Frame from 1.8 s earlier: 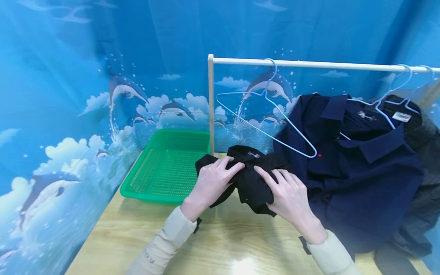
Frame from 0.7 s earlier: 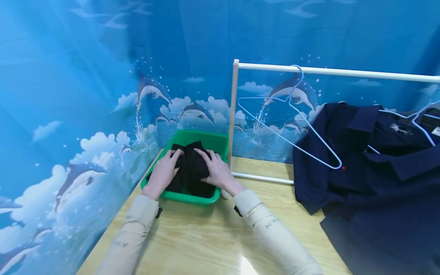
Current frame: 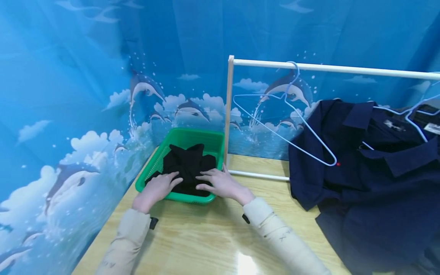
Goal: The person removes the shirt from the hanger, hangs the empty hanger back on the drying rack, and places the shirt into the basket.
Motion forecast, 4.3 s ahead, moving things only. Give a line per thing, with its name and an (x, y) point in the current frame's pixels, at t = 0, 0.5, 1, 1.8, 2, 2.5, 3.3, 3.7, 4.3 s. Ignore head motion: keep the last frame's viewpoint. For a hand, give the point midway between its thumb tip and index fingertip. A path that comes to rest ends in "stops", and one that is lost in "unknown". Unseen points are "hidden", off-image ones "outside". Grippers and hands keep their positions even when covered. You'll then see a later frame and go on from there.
black shirt: (186, 170) (178, 164) stops
left hand: (179, 177) (179, 167) (197, 154) (221, 141) (222, 133) (228, 128) stops
right hand: (196, 183) (210, 174) (248, 174) (307, 175) (324, 175) (356, 164) outside (431, 148) (428, 143)

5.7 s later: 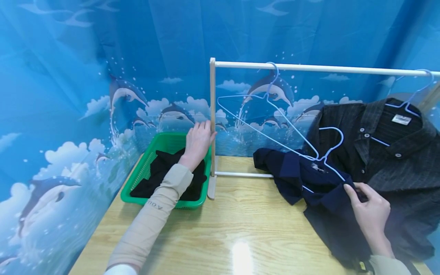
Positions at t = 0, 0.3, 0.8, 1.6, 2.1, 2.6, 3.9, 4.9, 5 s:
navy polo shirt: (327, 199) (327, 201) (327, 203) (317, 198) (305, 195) (292, 193) (269, 192) (260, 192) (261, 191)
light blue wire hanger: (322, 169) (320, 173) (319, 177) (296, 175) (288, 173) (279, 173) (264, 161) (252, 158) (251, 158)
left hand: (214, 130) (214, 130) (214, 130) (214, 130) (213, 130) (213, 130) (205, 152) (186, 162) (188, 162)
right hand: (350, 185) (349, 190) (349, 196) (325, 191) (316, 187) (307, 186) (292, 173) (292, 169) (291, 169)

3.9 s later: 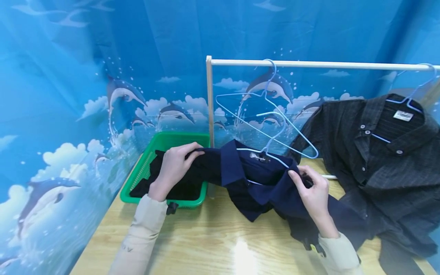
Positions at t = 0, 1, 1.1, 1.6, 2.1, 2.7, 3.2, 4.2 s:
navy polo shirt: (268, 191) (259, 191) (259, 190) (261, 191) (263, 193) (261, 193) (261, 193) (256, 193)
light blue wire hanger: (263, 160) (250, 157) (249, 157) (250, 156) (247, 158) (242, 161) (238, 160) (231, 154)
left hand: (203, 151) (184, 161) (186, 162) (195, 158) (208, 157) (215, 160) (209, 158) (198, 156)
right hand: (291, 171) (291, 168) (290, 167) (292, 167) (290, 169) (283, 171) (288, 169) (306, 166)

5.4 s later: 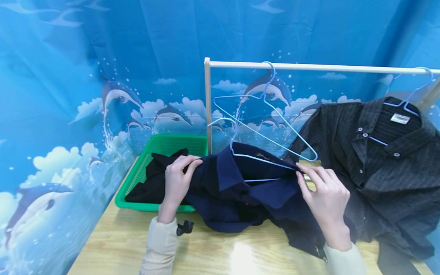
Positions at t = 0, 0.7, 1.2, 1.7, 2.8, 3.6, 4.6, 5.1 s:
light blue wire hanger: (234, 160) (238, 161) (234, 159) (241, 167) (263, 169) (309, 158) (270, 158) (260, 139)
left hand: (201, 160) (202, 161) (202, 160) (208, 164) (214, 167) (194, 159) (214, 167) (214, 167)
right hand: (300, 167) (317, 164) (313, 165) (285, 175) (309, 172) (363, 167) (312, 165) (299, 149)

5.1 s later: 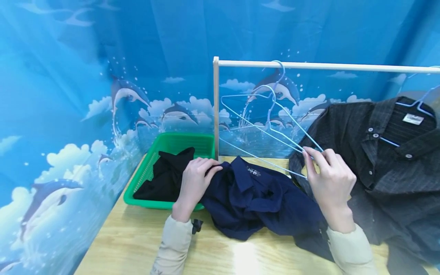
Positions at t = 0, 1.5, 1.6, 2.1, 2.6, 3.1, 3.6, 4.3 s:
navy polo shirt: (261, 202) (263, 202) (263, 202) (264, 205) (265, 205) (273, 206) stops
light blue wire hanger: (268, 139) (248, 115) stops
left hand: (221, 166) (225, 170) (227, 171) (242, 178) (249, 180) (263, 197) (265, 213) (264, 213)
right hand: (308, 149) (283, 141) (279, 148) (243, 178) (261, 175) (292, 185) (295, 204) (328, 244)

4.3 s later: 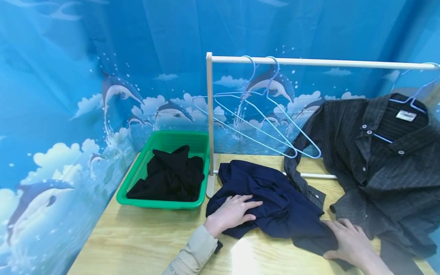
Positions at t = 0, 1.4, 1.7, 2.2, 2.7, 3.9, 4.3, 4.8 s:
navy polo shirt: (272, 204) (254, 198) stops
left hand: (259, 210) (242, 197) (253, 197) (255, 202) unknown
right hand: (323, 240) (254, 192) (253, 192) (278, 187) (290, 196) (270, 184) (261, 200) (267, 208)

